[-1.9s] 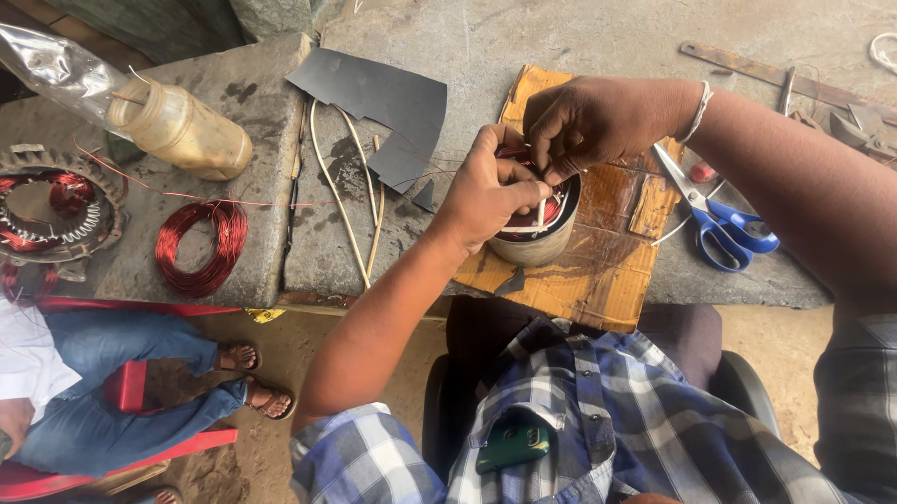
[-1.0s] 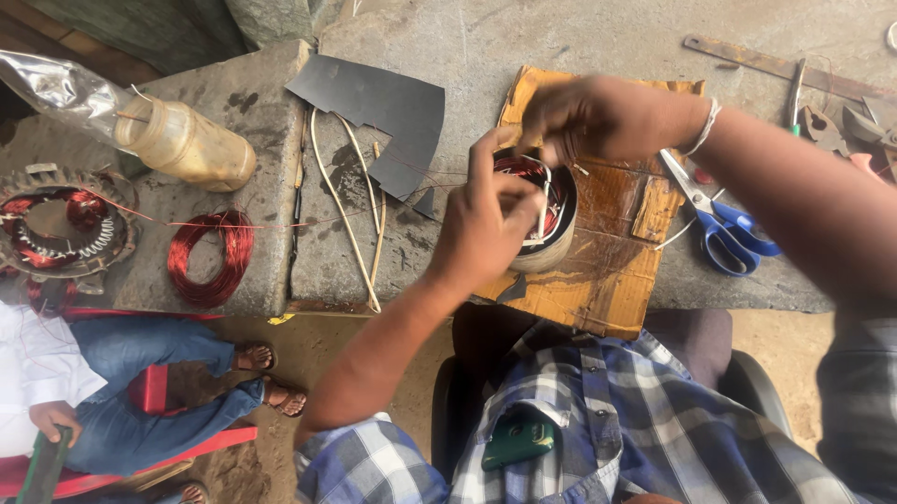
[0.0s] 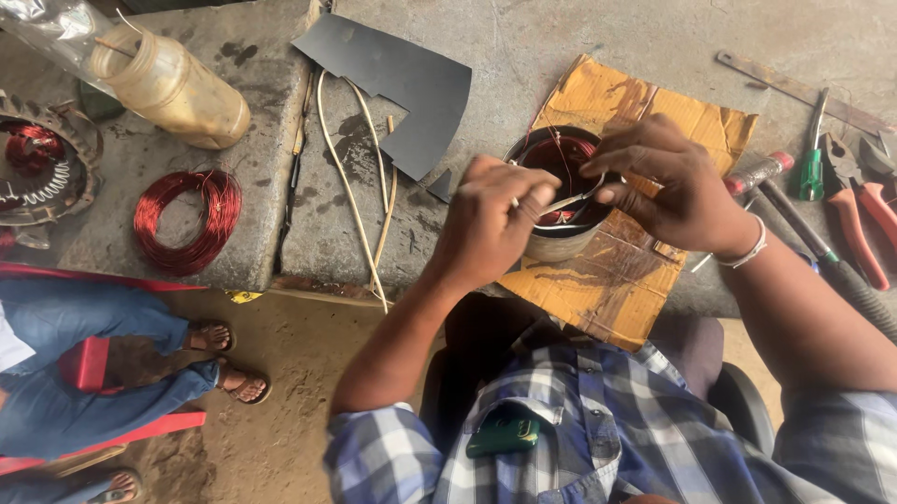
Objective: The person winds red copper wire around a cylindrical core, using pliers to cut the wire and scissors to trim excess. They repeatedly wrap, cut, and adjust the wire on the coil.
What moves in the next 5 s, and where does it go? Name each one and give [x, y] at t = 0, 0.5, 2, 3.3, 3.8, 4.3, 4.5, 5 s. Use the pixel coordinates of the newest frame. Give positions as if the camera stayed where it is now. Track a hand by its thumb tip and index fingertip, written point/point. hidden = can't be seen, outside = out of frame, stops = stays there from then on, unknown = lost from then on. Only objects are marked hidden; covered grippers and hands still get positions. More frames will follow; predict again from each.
cylindrical motor stator with red copper windings: [559, 193] [567, 192] [576, 185] [570, 184] [571, 184] [569, 183] [566, 182] [559, 182]
left hand: [546, 190]/[548, 186] [582, 207]/[577, 200] [580, 210]/[585, 188] [540, 213]/[545, 196] [552, 205]/[555, 182] [550, 212]/[557, 192] [542, 226]/[558, 206] [528, 217]/[538, 202]
right hand: [600, 193]/[597, 169] [591, 206]/[600, 195] [601, 199]/[603, 189] [631, 178]/[628, 168] [613, 187]/[621, 165] [620, 172]/[612, 168] [623, 198]/[612, 188] [578, 211]/[579, 193]

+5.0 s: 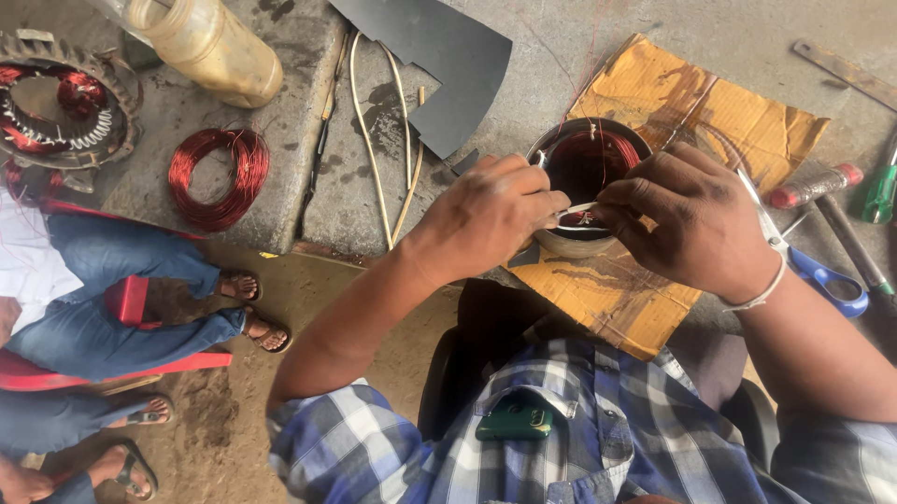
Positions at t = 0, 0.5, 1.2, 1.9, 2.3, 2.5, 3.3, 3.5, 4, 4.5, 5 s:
cylindrical motor stator with red copper windings: [586, 183] [584, 178] [578, 169] [580, 176] [569, 181] [575, 177] [591, 207] stops
combination pliers with faded pink-red handles: [890, 238] [890, 238] [890, 238] [890, 238] [890, 238] [890, 238] [890, 238] [890, 238] [890, 238] outside outside
left hand: [549, 216]/[561, 201] [553, 233]/[564, 217] [542, 231]/[545, 217] [541, 241]/[567, 224] [651, 229]/[683, 203] [644, 226]/[672, 213] [585, 91]/[601, 67] [614, 66]/[632, 45] [832, 164]/[849, 159] outside outside
right hand: [603, 216]/[606, 198] [619, 253]/[604, 220] [579, 251]/[585, 221] [637, 225]/[680, 179] [738, 259]/[739, 252] [839, 321]/[838, 313] [688, 225]/[689, 214] [792, 236]/[787, 226] outside outside outside

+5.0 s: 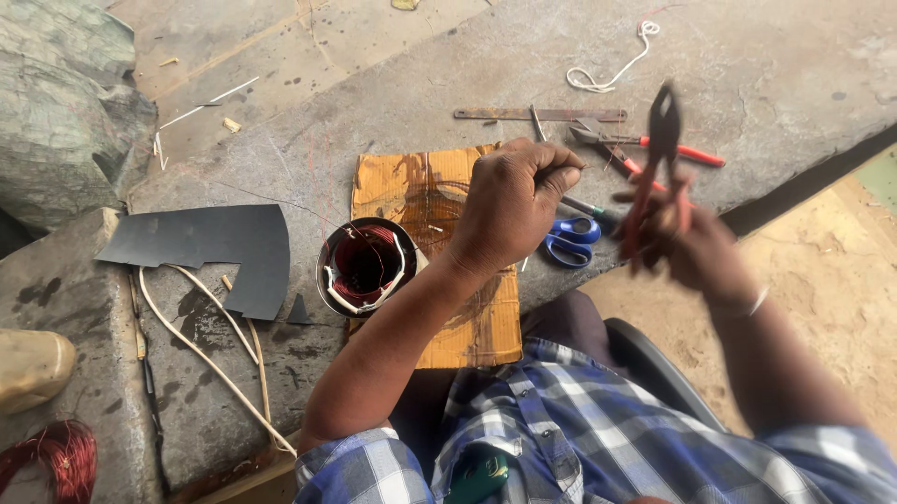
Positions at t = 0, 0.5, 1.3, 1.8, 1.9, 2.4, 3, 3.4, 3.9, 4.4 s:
combination pliers with faded pink-red handles: [659, 171] [590, 202] [592, 211] [597, 210] [594, 218] [601, 215] [609, 235] [628, 172] [528, 187] [528, 187]
left hand: [575, 170]/[571, 165] [572, 167]/[566, 158] [566, 186]/[564, 175] [562, 165]/[561, 160] [561, 167]/[560, 160] [561, 173]/[556, 169] [561, 176]/[553, 174] [563, 201]/[545, 150] [425, 264]/[426, 247] [185, 181]/[208, 157]
right hand: [656, 219]/[625, 195] [575, 249]/[572, 217] [572, 246]/[572, 215] [584, 257]/[571, 230] [581, 259]/[570, 229] [580, 250]/[590, 206] [602, 266]/[595, 229] [627, 213]/[646, 175] [535, 247]/[530, 220] [486, 281]/[476, 261]

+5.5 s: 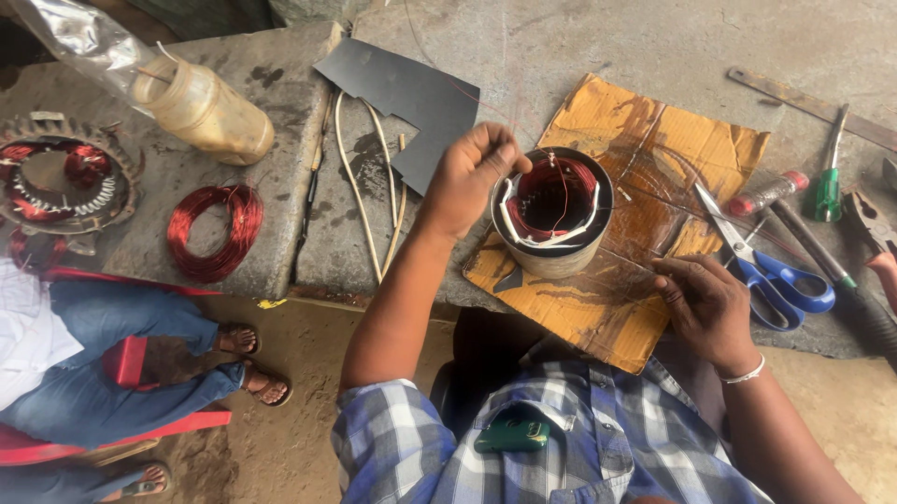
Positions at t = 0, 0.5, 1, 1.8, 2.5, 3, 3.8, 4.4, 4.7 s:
left hand: [513, 146]/[519, 145] outside [393, 53]/[403, 50] [572, 219]/[538, 223] [165, 11]/[201, 25] [348, 99]/[362, 96] [531, 180]/[523, 125] [525, 176]/[540, 140] [530, 184]/[541, 126]
right hand: [656, 280]/[657, 262] [655, 286]/[656, 269] [655, 287]/[657, 268] [650, 291]/[652, 272] [651, 292]/[652, 274] [652, 283]/[652, 267] [568, 155]/[567, 147] [577, 163]/[570, 158] [579, 164]/[567, 155]

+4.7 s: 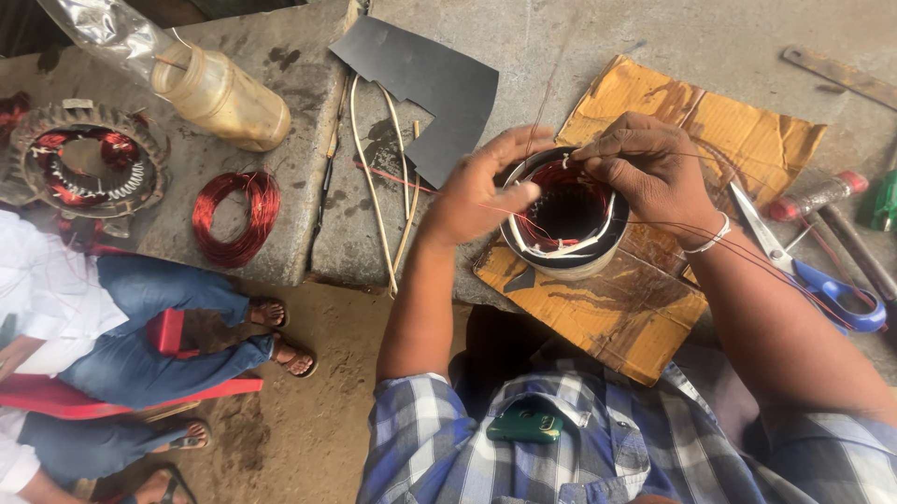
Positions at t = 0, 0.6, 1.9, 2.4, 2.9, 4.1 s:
left hand: [540, 190]/[554, 127] [536, 197]/[553, 147] [541, 169]/[547, 153] [536, 169]/[542, 155] [538, 169]/[541, 153] [529, 195]/[543, 149]
right hand: [595, 168]/[583, 158] [596, 157]/[594, 157] [889, 15]/[851, 36] outside outside [577, 173]/[567, 157]

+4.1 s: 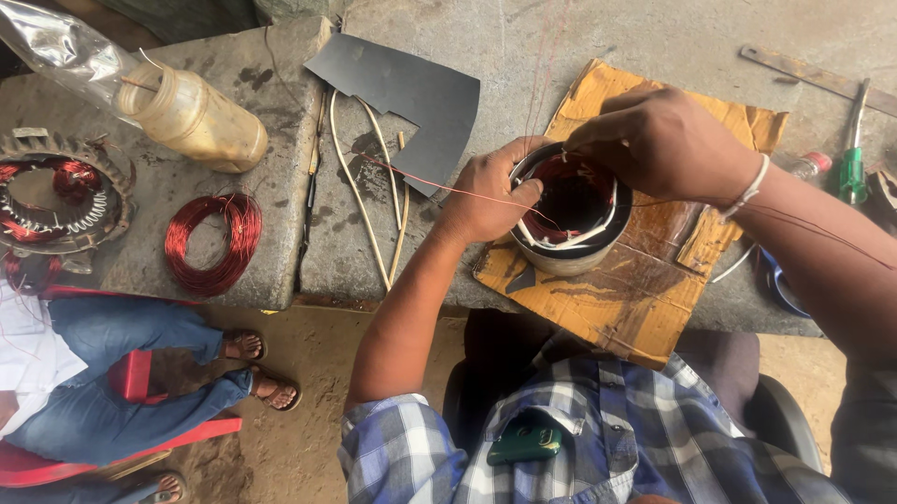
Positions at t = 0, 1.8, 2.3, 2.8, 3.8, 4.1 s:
right hand: [584, 157]/[573, 143] [642, 255]/[644, 235] [636, 255]/[638, 243] [632, 260]/[634, 250] [629, 260]/[629, 250] [625, 261]/[625, 250]

